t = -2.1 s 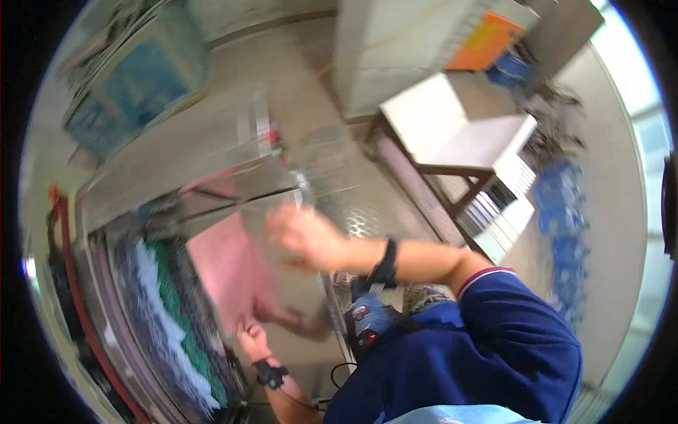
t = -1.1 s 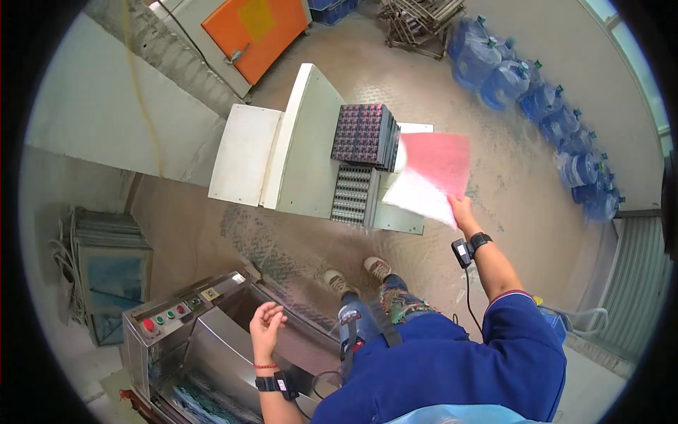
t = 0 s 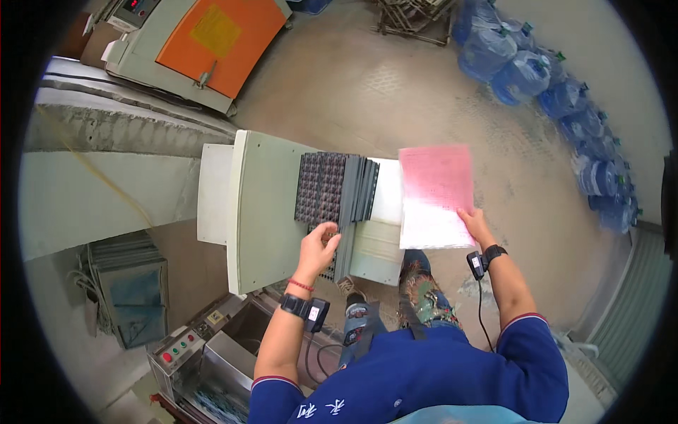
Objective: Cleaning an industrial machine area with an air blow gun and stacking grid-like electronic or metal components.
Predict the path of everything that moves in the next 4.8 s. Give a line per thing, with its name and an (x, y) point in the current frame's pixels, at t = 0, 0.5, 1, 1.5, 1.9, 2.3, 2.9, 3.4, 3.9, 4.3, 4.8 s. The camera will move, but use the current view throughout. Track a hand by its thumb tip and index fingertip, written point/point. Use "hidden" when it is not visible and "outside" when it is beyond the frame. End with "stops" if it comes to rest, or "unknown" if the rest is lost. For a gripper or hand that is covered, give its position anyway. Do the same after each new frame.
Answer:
pink sheet: (436, 197) (425, 174) (380, 133) (364, 127) (347, 141) (366, 129) (366, 129) hidden hidden hidden hidden
left hand: (337, 236)/(333, 227) (352, 171)/(348, 160) (345, 170)/(342, 162) (346, 170)/(342, 163) (352, 171)/(348, 163) (326, 205)/(312, 187) (258, 332)/(248, 322) (262, 405)/(261, 402) (279, 420)/(280, 418) outside/(234, 419) outside/(238, 423)
right hand: (459, 210)/(460, 212) (452, 172)/(453, 175) (402, 119)/(405, 116) (385, 111)/(395, 101) (359, 123)/(358, 112) (367, 60)/(368, 47) (439, 215)/(439, 217) (266, 379)/(268, 373) (218, 387)/(221, 385) outside (194, 381)/(195, 378)

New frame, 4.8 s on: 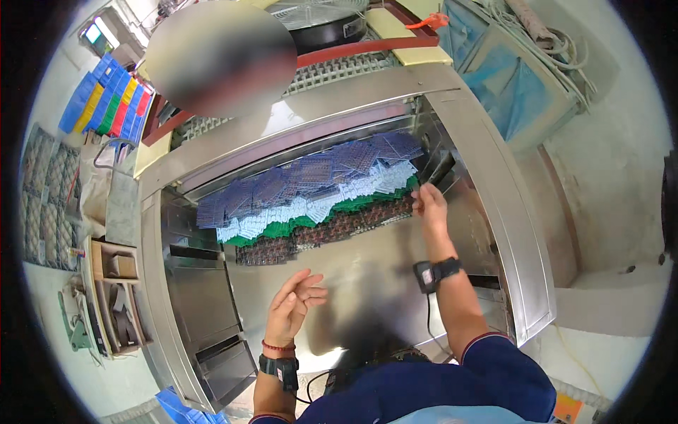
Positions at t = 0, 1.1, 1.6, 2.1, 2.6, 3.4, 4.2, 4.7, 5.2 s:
bunch of blue grid boards: (400, 146) (396, 138) (405, 161) (391, 259) (347, 308) (352, 313) (361, 309) (360, 310) (374, 306)
left hand: (296, 295)/(310, 271) (306, 283)/(318, 277) (298, 286)/(310, 282) (317, 285)/(321, 276) (329, 310)/(331, 288) (345, 319)/(340, 294) (362, 322)/(350, 288) (364, 318)/(351, 289) (370, 316)/(360, 279)
right hand: (423, 186)/(423, 183) (390, 143)/(396, 147) (414, 168)/(418, 174) (393, 270)/(389, 264) (344, 321)/(355, 299) (365, 327)/(364, 300) (356, 329)/(387, 287) (354, 328)/(378, 290) (389, 311)/(390, 292)

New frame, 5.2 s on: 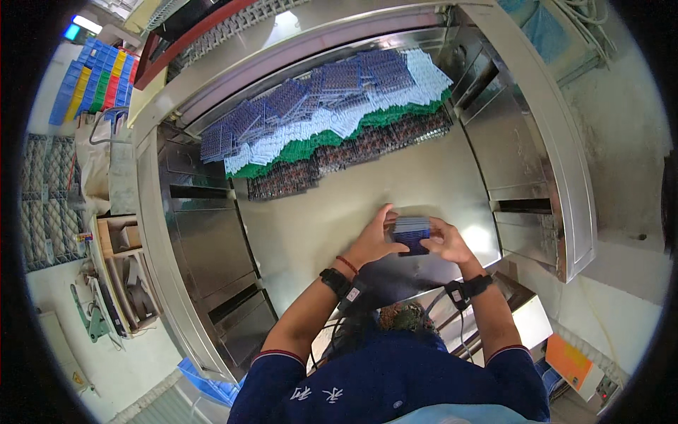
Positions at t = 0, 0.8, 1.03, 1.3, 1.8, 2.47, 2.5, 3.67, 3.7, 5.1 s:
bunch of blue grid boards: (411, 234) (442, 217) stops
bunch of blue grid boards: (387, 70) (387, 70) (387, 70) (384, 68) (381, 71) (399, 79) (403, 82) (333, 207) (330, 207) (335, 218)
left hand: (406, 247)/(392, 205) (355, 120)/(350, 91) (349, 118)/(345, 90) (350, 116)/(347, 89) (352, 113)/(347, 83) (353, 99)/(349, 84) (353, 98)/(349, 84) (339, 230)/(309, 204) (339, 232)/(303, 202) (353, 229)/(321, 203)
right hand: (425, 241)/(425, 221) (417, 89)/(428, 87) (406, 81)/(410, 86) (400, 73)/(419, 66) (382, 64)/(409, 59) (398, 80)/(403, 82) (406, 82)/(410, 84) (347, 216)/(343, 190) (347, 216)/(338, 190) (346, 213)/(348, 193)

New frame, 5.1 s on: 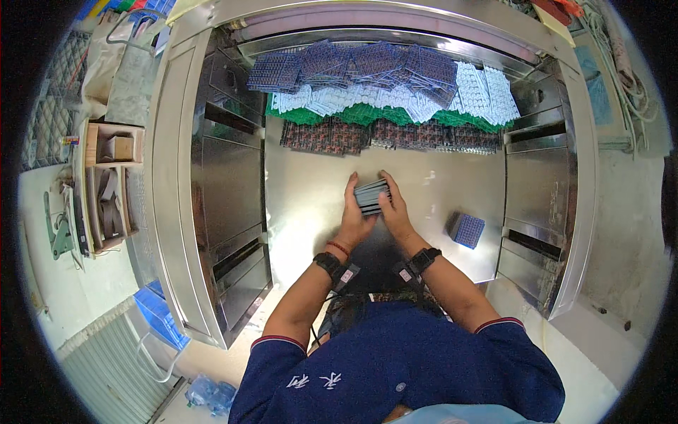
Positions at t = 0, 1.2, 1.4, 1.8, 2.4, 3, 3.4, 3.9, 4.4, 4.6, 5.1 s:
bunch of blue grid boards: (371, 197) (483, 239) (477, 237) stops
bunch of blue grid boards: hidden hidden hidden (426, 73) (426, 73) (422, 64) (418, 66) (428, 71) (477, 129) (439, 164) (379, 198)
left hand: (378, 211)/(355, 176) (394, 219)/(396, 188) (395, 216)/(396, 189) (382, 194)/(376, 172) (371, 91)/(366, 58) (373, 96)/(369, 61) (373, 97)/(369, 60) (369, 101)/(368, 62) (396, 119)/(379, 84) (413, 157)/(408, 146) (365, 204)/(357, 186)
right hand: (378, 194)/(383, 174) (484, 244)/(479, 232) (480, 238)/(477, 230) (490, 231)/(498, 220) (452, 104)/(450, 105) (434, 51)/(431, 59) (425, 58)/(428, 64) (443, 70)/(443, 71) (501, 133)/(494, 123) (458, 167)/(454, 151) (391, 202)/(384, 186)

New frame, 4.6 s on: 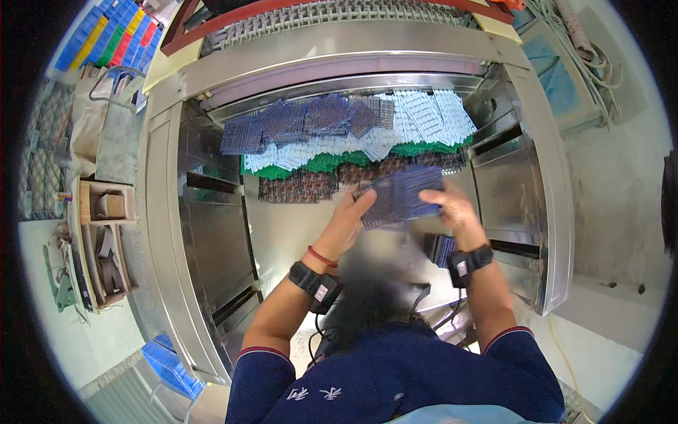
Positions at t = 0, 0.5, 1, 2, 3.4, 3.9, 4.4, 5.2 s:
bunch of blue grid boards: (403, 196) (355, 235) (342, 241) (358, 249) (356, 239) (356, 241) (359, 239) (438, 260)
left hand: (374, 195)/(372, 185) (342, 243)/(334, 227) (344, 254)/(338, 237) (348, 261)/(341, 236) (360, 248)/(349, 222) (359, 249)/(348, 221) (359, 248)/(349, 228) (356, 266)/(356, 248)
right hand: (420, 195)/(416, 180) (363, 238)/(356, 224) (352, 250)/(348, 227) (361, 261)/(362, 230) (364, 233)/(369, 224) (364, 229)/(365, 219) (360, 246)/(367, 222) (433, 275)/(441, 240)

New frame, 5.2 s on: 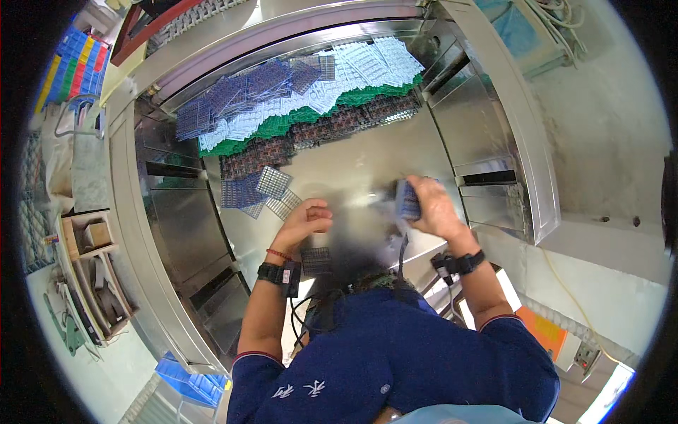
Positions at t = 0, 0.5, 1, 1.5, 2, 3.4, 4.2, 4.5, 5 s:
bunch of blue grid boards: (410, 200) (426, 193) stops
single dark grid board: (316, 261) (321, 258) (303, 258) (237, 198) (246, 192) (290, 205) (294, 207) (288, 207) (284, 222)
few loose blue and silver grid boards: (260, 192) (260, 192) (260, 192) (278, 183) (289, 182) (309, 196) (323, 200) (320, 200) (292, 205)
left hand: (327, 222)/(325, 206) (318, 270)/(321, 241) (305, 255)/(300, 247) (252, 199)/(247, 205) (251, 190)/(239, 188) (283, 204)/(273, 194) (292, 204)/(285, 201) (289, 198)/(287, 197) (286, 206)/(286, 199)
right hand: (408, 218)/(408, 179) (423, 214)/(426, 168) (337, 239)/(333, 218) (292, 175)/(297, 162) (304, 179)/(305, 178) (315, 197)/(318, 194) (332, 205)/(338, 196) (329, 204)/(330, 199) (328, 217)/(320, 192)

